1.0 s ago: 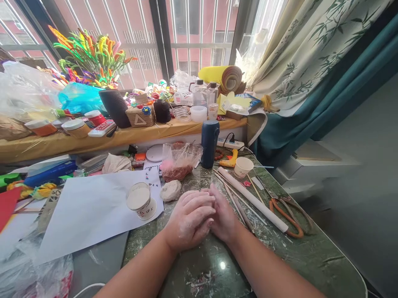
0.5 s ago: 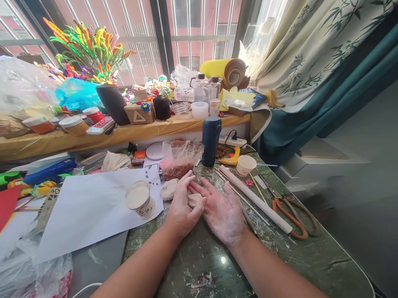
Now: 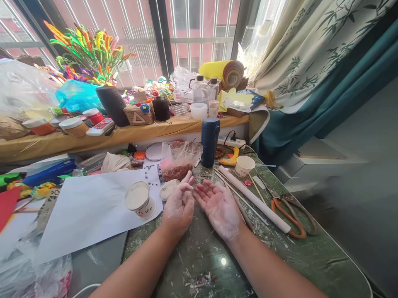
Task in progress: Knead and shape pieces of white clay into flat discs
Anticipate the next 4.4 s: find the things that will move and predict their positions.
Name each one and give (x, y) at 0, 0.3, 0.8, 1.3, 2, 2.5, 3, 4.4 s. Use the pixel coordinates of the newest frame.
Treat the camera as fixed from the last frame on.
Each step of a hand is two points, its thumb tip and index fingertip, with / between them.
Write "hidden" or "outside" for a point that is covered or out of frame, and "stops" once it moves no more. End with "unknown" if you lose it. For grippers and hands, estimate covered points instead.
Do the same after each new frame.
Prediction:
small lump of white clay: (187, 197) (194, 201) (206, 209) (204, 204) (196, 202) (185, 206) (196, 211) (209, 205)
left hand: (192, 196)/(195, 192) (210, 211)/(211, 192) (194, 200)/(195, 188) (185, 189)/(191, 186) (210, 210)/(206, 189) (202, 203)/(197, 207) (203, 217)/(206, 189) (192, 194)/(196, 190)
right hand: (216, 183)/(206, 183) (206, 187)/(191, 190) (208, 187)/(202, 197) (202, 195)/(199, 188) (212, 185)/(198, 184) (205, 189)/(194, 195) (188, 212)/(186, 208) (206, 192)/(214, 203)

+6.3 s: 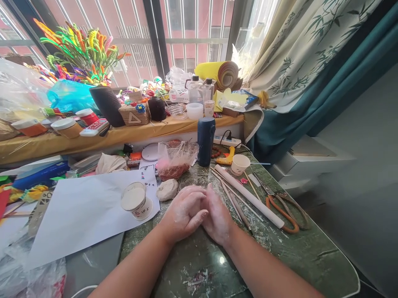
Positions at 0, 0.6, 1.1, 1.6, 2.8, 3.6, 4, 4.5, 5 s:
small lump of white clay: (205, 206) (197, 208) (194, 203) (193, 220) (198, 208) (198, 215) (201, 225) (171, 240) hidden
left hand: (202, 208)/(206, 199) (208, 208)/(199, 212) (198, 215)/(198, 200) (214, 234)/(209, 206) (193, 197)/(186, 181) (186, 189)/(194, 193) (178, 184)/(188, 186) (174, 184)/(184, 190) (175, 183)/(183, 191)

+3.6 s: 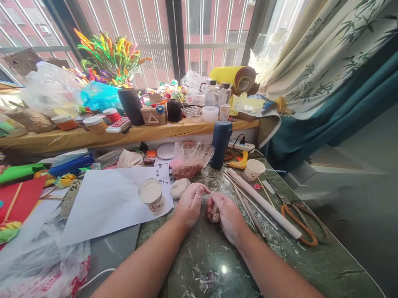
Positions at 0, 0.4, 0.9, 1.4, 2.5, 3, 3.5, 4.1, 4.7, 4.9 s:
small lump of white clay: (213, 214) (221, 222) (192, 233) hidden (206, 231) (208, 234) (199, 232) (185, 232) (195, 235) (200, 234)
left hand: (201, 188)/(208, 193) (193, 182)/(202, 185) (190, 182)/(198, 189) (190, 181)/(197, 190) (195, 181)/(200, 191) (197, 182)/(201, 190) (198, 183)/(202, 191) (191, 180)/(200, 189) (193, 180)/(200, 190) (194, 180)/(201, 190)
right hand: (210, 192)/(211, 204) (236, 218)/(220, 203) (217, 182)/(229, 212) (186, 213)/(207, 233) (203, 230)/(204, 219) (218, 229)/(218, 224) (217, 247)/(205, 234) (186, 217)/(204, 238) (189, 231)/(195, 230) (197, 244)/(200, 208)

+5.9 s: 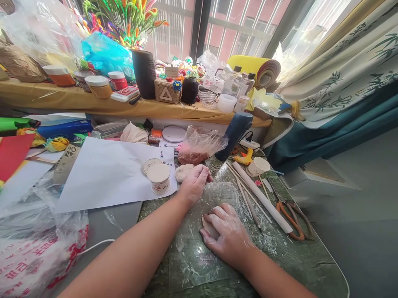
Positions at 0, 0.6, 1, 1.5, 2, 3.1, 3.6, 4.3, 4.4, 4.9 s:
small lump of white clay: (210, 228) (237, 220) (221, 224) (212, 202) (202, 180) (231, 197) (205, 175) (223, 186) (228, 188) hidden
left hand: (209, 168)/(211, 179) (210, 169)/(212, 180) (210, 169)/(211, 180) (234, 209)/(229, 177) (217, 174)/(211, 186) unknown
right hand: (204, 231)/(204, 224) (236, 214)/(234, 208) (221, 223)/(218, 208) (221, 172)/(225, 173) (217, 176)/(210, 178) (235, 166)/(236, 191) (242, 168)/(222, 165) (226, 172)/(221, 177) (229, 170)/(225, 179) (230, 168)/(213, 175)

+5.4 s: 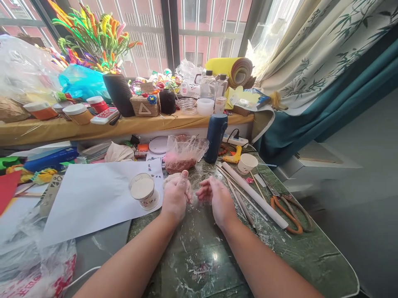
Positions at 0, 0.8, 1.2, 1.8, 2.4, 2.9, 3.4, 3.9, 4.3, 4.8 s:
small lump of white clay: hidden (193, 187) (198, 192) (198, 192) (198, 191) (196, 191) (193, 190) (191, 195) (199, 194) (193, 191)
right hand: (210, 176)/(201, 186) (208, 194)/(206, 181) (243, 161)/(243, 164) (236, 167)/(243, 170) (224, 177)/(219, 171) (196, 215)/(193, 189) (187, 222)/(192, 188) (184, 225)/(190, 192) (203, 203)/(206, 180) (240, 162)/(239, 162)

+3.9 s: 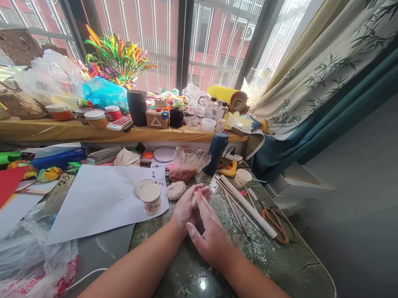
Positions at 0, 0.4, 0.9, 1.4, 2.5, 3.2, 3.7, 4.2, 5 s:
small lump of white clay: (195, 200) (203, 200) (197, 198) (198, 198) (209, 206) (214, 200) (217, 196) (218, 201) hidden
left hand: (195, 185)/(200, 187) (209, 195)/(206, 190) (195, 184)/(199, 190) (196, 185)/(201, 185) (218, 210)/(216, 199) (216, 208)/(220, 191) (214, 201)/(210, 186) (196, 188)/(199, 190) (208, 198)/(209, 207)
right hand: (188, 229)/(196, 197) (207, 207)/(209, 188) (237, 175)/(236, 176) (234, 180)/(238, 184) (216, 196)/(209, 194) (215, 187)/(212, 197) (211, 194)/(214, 191) (215, 192)/(215, 188) (211, 191)/(198, 195)

